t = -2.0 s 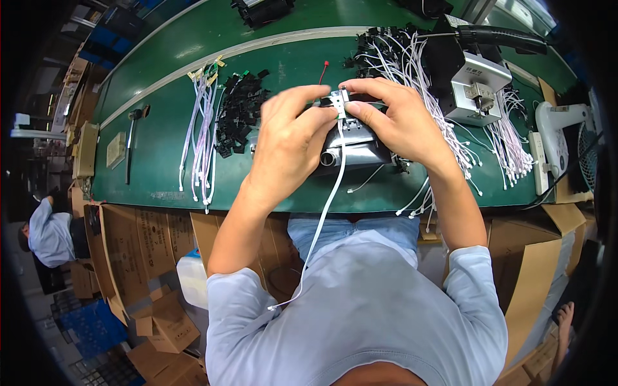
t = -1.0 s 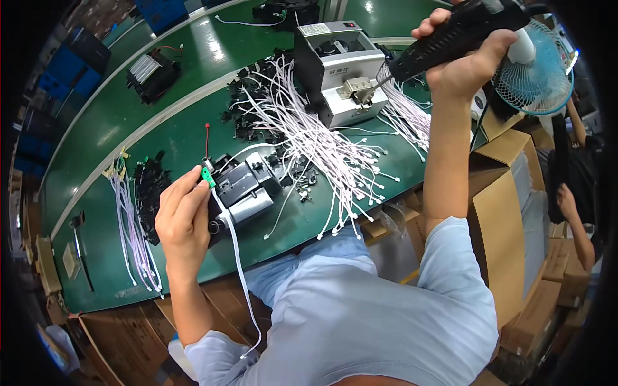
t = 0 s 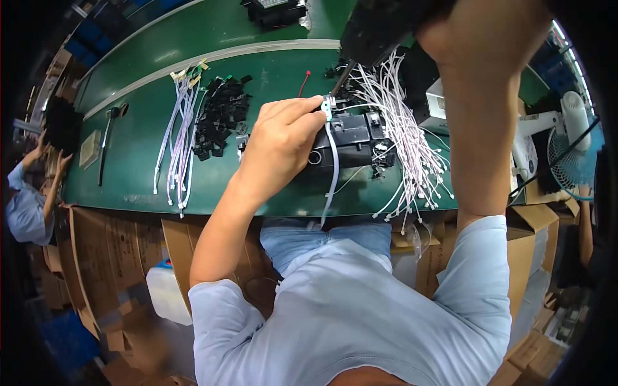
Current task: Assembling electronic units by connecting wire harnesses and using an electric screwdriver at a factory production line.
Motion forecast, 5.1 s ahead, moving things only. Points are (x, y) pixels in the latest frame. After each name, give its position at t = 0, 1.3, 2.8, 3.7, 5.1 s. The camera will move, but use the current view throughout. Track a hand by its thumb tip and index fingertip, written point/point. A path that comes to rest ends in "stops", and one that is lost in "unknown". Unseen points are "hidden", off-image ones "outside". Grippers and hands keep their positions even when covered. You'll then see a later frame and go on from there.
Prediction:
black fan and heatsink unit: (338, 143) (334, 149) (333, 109) (216, 4) (267, 7)
black electric screwdriver: (391, 19) (357, 39) (482, 59) stops
ribbon cable with green board: (335, 174) (339, 174) (341, 151) hidden hidden
left hand: (318, 125)/(323, 116) (317, 134)/(328, 121) (299, 143)/(323, 12) (177, 93)/(177, 91) (304, 119)/(303, 113)

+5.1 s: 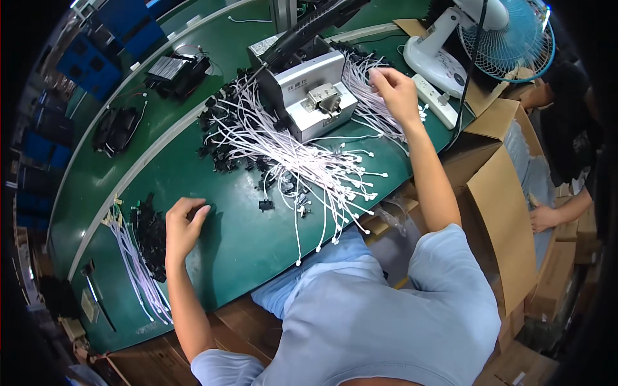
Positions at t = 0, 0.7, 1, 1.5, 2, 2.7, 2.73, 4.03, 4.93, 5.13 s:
black fan and heatsink unit: (177, 74) (177, 74) (177, 74) (177, 74) (177, 74) (177, 74) (177, 74) (177, 74) (177, 74) (228, 44)
white wire with black switch: hidden (416, 76) (345, 165) (226, 262) (223, 270) (228, 288) (229, 289) (232, 290) (266, 278) (276, 256)
small black plastic clip: hidden hidden hidden hidden hidden (232, 232) (234, 231) (239, 225) (292, 253) (301, 242)
left hand: (205, 209)/(202, 203) (201, 210)/(197, 202) (300, 224)/(267, 186) (218, 290)/(216, 283) (169, 241)/(176, 225) (236, 241)/(232, 230) (239, 241)/(231, 226) (239, 237)/(236, 209) (213, 53)/(198, 66) (224, 32)/(207, 54)
right hand: (371, 75)/(369, 73) (420, 25)/(417, 32) (351, 135)/(349, 137) (241, 226)/(238, 222) (257, 229)/(249, 217) (260, 234)/(247, 226) (262, 235)/(248, 227) (265, 244)/(236, 233) (286, 264)/(278, 251) (306, 255)/(287, 239)

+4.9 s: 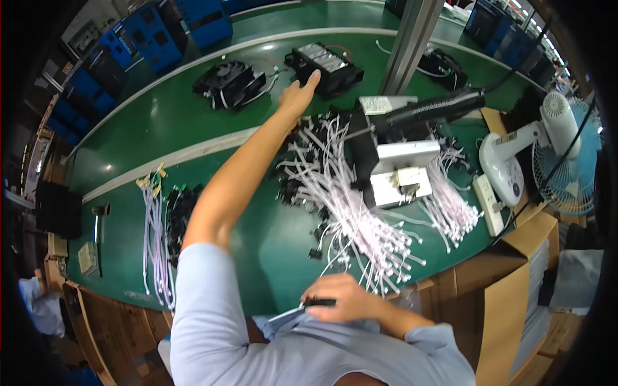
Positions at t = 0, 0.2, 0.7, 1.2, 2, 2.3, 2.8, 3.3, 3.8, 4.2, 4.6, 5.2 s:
black fan and heatsink unit: (324, 69) (330, 69) (261, 51) (239, 275) (261, 261) (261, 271) (258, 275) (252, 273) stops
ribbon cable with green board: hidden hidden hidden hidden hidden hidden hidden hidden hidden (130, 251) (169, 339) (302, 324)
white wire with black switch: (288, 314) (309, 303) (328, 279) (374, 237) (301, 371) (309, 264) (294, 235) hidden hidden hidden hidden hidden
small black plastic clip: (321, 302) (337, 300) (360, 264) (384, 247) (281, 361) (276, 265) (265, 242) (278, 243) (274, 238) (271, 232) (265, 236) hidden
left hand: (318, 78)/(295, 80) (331, 57)/(305, 69) (229, 60)/(241, 56) (218, 293)/(202, 207) (248, 283)/(249, 254) (247, 291)/(252, 264) (261, 296)/(248, 253) (157, 194)/(164, 184) (166, 195)/(168, 188) (88, 205)/(81, 198) (110, 263)/(101, 262) (244, 264)/(248, 258)
right hand: (311, 309)/(309, 296) (335, 311)/(326, 293) (380, 254)/(346, 268) (404, 247)/(368, 236) (294, 352)/(273, 353) (288, 278)/(274, 258) (275, 253)/(265, 233) (282, 255)/(275, 235) (278, 249)/(273, 229) (274, 246)/(270, 225) (276, 244)/(267, 224) (268, 246)/(262, 224)

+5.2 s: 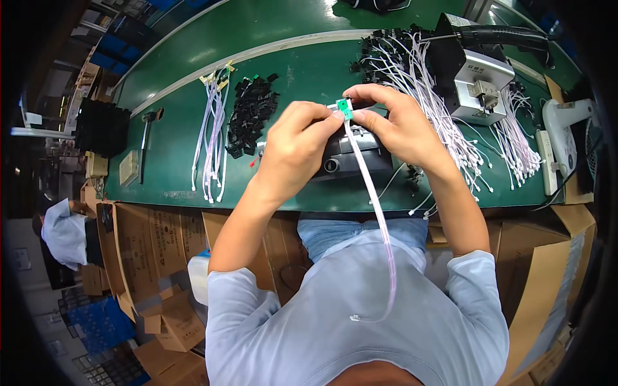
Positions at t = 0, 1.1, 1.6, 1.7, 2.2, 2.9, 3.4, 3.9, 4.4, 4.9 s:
black fan and heatsink unit: (333, 152) (357, 149) (354, 140) (354, 140) (351, 138) (353, 145) stops
black electric screwdriver: (502, 37) (504, 32) (570, 88) (563, 83) (547, 74) (405, 11) (405, 10) (492, 46) (494, 50) (387, 7)
right hand: (356, 115)/(350, 95) (516, 10)/(503, 16) unknown

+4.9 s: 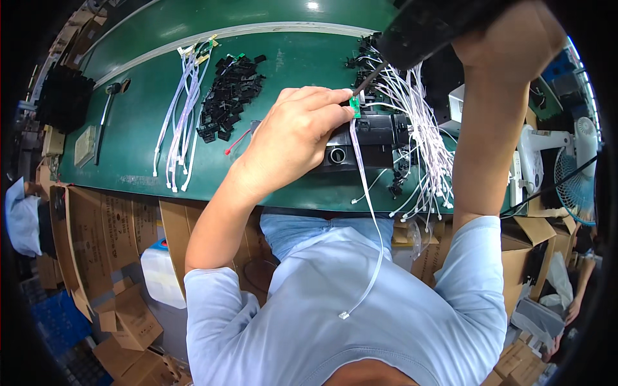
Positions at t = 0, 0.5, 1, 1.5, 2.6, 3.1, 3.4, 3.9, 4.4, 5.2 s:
black fan and heatsink unit: (350, 142) (350, 143) (348, 139) (340, 155) (351, 140) (354, 141) (353, 144) (352, 144) hidden hidden
black electric screwdriver: (439, 21) (409, 22) (396, 30) (519, 36) (520, 62) (481, 43) (454, 37) (446, 34) (449, 28) (455, 28)
ribbon cable with green board: (372, 210) (371, 209) (373, 212) (382, 216) (362, 171) (366, 172) (364, 173) (364, 173) hidden hidden
left hand: (329, 123)/(347, 111) (326, 123)/(348, 112) (325, 122)/(348, 109) (347, 124)/(342, 93) (329, 122)/(348, 103) (338, 128)/(350, 112) stops

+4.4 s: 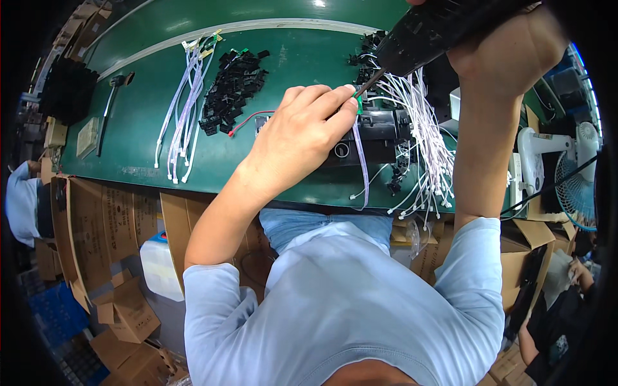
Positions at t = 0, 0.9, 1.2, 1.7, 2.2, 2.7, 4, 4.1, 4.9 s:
black electric screwdriver: (444, 24) (452, 25) (421, 22) (478, 27) (466, 25) (409, 23) (498, 29) (515, 33) (488, 55)
ribbon cable with green board: hidden hidden (363, 166) (362, 165) (362, 164) (361, 167) (358, 167) (357, 165) (347, 161)

